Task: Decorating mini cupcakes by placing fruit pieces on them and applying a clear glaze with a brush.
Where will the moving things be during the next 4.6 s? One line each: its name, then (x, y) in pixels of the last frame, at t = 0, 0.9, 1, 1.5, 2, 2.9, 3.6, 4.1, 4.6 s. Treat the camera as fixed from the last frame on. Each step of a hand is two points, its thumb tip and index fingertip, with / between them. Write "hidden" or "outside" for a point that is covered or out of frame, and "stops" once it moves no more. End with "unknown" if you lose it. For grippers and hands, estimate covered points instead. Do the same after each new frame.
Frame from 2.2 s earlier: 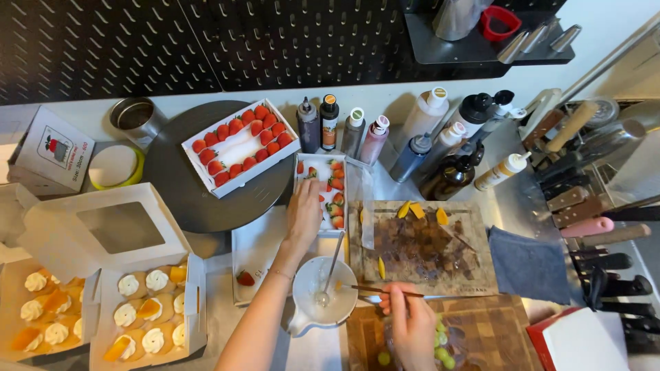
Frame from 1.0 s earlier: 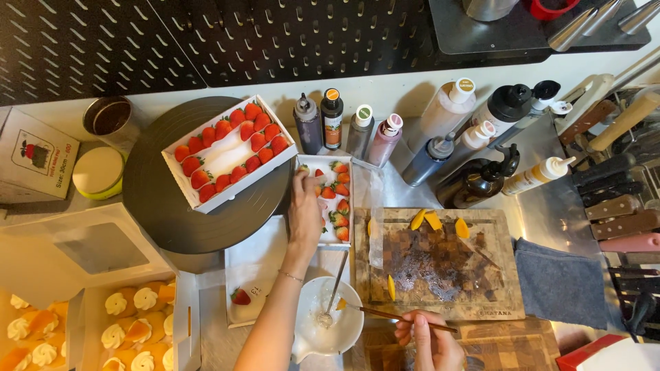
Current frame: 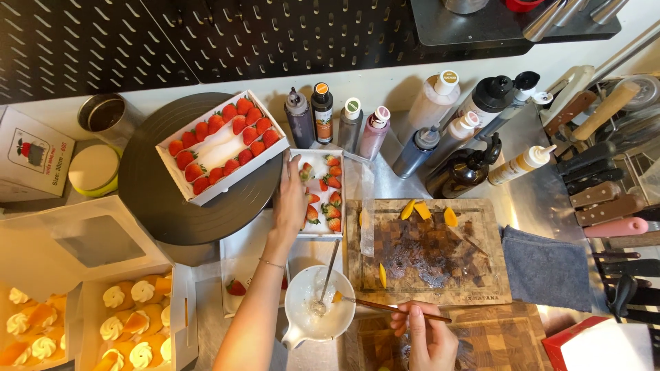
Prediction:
thin wooden-handled glaze brush: (393, 308) (394, 310) (394, 311) (462, 317) outside outside outside outside outside
small orange-red strawberry: hidden hidden hidden (295, 246) outside outside outside outside outside
left hand: (301, 187)/(300, 158) (321, 190)/(319, 179) (320, 192)/(315, 175) (311, 256)/(300, 224) outside outside outside outside outside
right hand: (415, 311)/(404, 310) (417, 313)/(407, 310) (418, 313)/(407, 311) (512, 348)/(495, 338) outside outside outside outside outside

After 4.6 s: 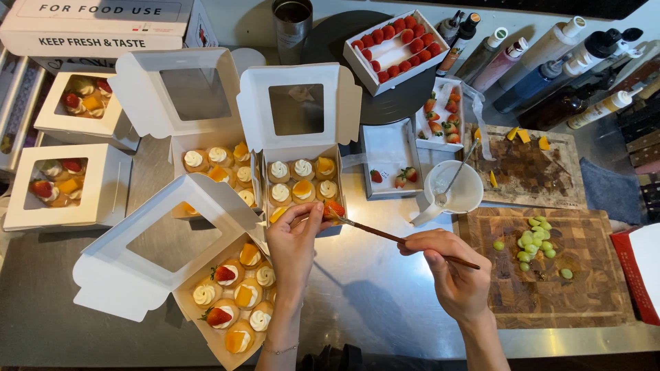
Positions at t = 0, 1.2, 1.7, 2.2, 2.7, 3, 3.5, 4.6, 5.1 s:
thin wooden-handled glaze brush: (404, 241) (462, 215) (471, 218) (506, 201) (486, 197) (480, 194) (482, 196) (512, 187) (524, 201)
deep red strawberry: (377, 36) (377, 36) (377, 36) (377, 36) (377, 36) (377, 36) (377, 36) hidden (372, 2)
left hand: (321, 211)/(319, 202) (329, 201)/(327, 198) (333, 201)/(333, 198) (331, 190)/(329, 183) (387, 280)/(380, 282) (414, 283)/(403, 286) (418, 286)/(411, 268) (363, 44)/(351, 36) (382, 10)/(369, 2)
right hand: (425, 251)/(415, 246) (499, 217)/(479, 217) (510, 220)/(489, 220) (526, 207)/(517, 204) (496, 194)/(488, 197) (490, 191)/(484, 190) (489, 194)/(486, 196) (532, 186)/(519, 187) (539, 199)/(528, 197)

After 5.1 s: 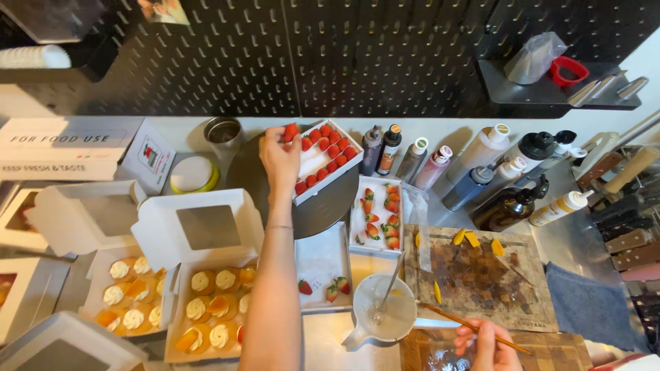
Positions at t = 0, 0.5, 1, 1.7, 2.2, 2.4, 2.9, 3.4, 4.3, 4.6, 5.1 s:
thin wooden-handled glaze brush: (474, 328) (478, 345) outside outside outside outside outside outside (252, 368) (281, 361) (316, 351)
deep red strawberry: (290, 132) (327, 366) outside outside outside outside outside outside (165, 359) (168, 339) (197, 314)
left hand: (299, 139)/(287, 132) outside/(323, 339) outside outside outside outside outside/(174, 369) outside/(170, 367) (163, 352)/(170, 342) (165, 329)/(169, 326) (188, 297)/(191, 300)
right hand: (489, 327)/(478, 322) outside/(502, 362) outside outside outside outside outside outside (269, 367)/(260, 365) (294, 360)/(283, 357) (328, 359)/(323, 347)

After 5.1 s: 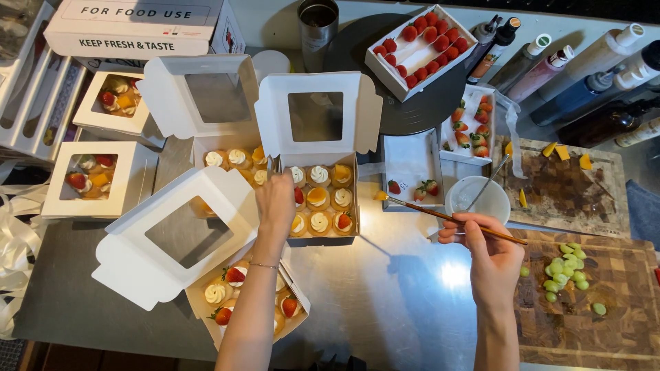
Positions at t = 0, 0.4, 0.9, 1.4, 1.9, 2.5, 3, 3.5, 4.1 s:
thin wooden-handled glaze brush: (451, 218) (458, 217) (500, 223) (507, 214) (489, 217) (551, 229) (571, 213) (500, 268) (449, 268)
red strawberry with green leaves: (409, 33) (409, 33) (409, 33) (409, 33) (409, 33) (416, 2) (459, 203) (392, 219) (374, 206)
left hand: (284, 182)/(287, 185) (282, 182)/(284, 188) (279, 184)/(281, 183) (356, 161)/(338, 168) (403, 30)/(403, 30) (424, 11)/outside (455, 206)/(442, 195) (382, 216)/(378, 209) (357, 201)/(357, 198)
right hand: (467, 224)/(458, 215) (476, 223)/(467, 215) (521, 232)/(511, 222) (508, 213)/(502, 216) (500, 215)/(494, 217) (562, 225)/(546, 222) (627, 228)/(602, 223) (518, 271)/(500, 267) (454, 278)/(447, 267)

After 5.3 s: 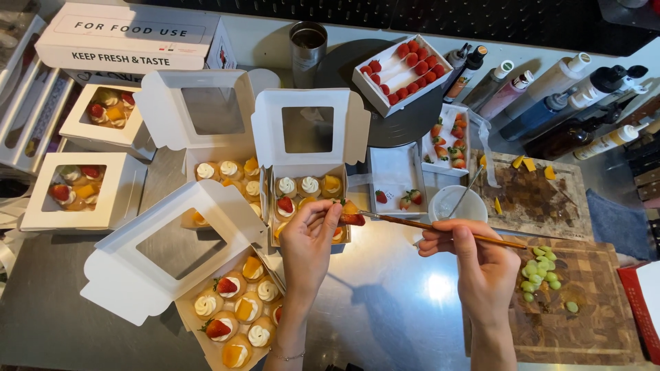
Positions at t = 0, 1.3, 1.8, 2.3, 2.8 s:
thin wooden-handled glaze brush: (443, 230) (462, 222) (512, 229) (479, 224) (516, 227)
red strawberry with green leaves: (352, 216) (305, 183) (301, 182) (315, 176) (315, 176)
left hand: (340, 212)/(338, 205) (302, 171)/(297, 176) (300, 171)/(294, 174) (352, 194)/(347, 183) (426, 89)/(422, 79)
right hand: (459, 228)/(440, 225) (479, 219)/(464, 220) (525, 229)/(513, 227) (486, 223)/(482, 224) (531, 227)/(517, 226)

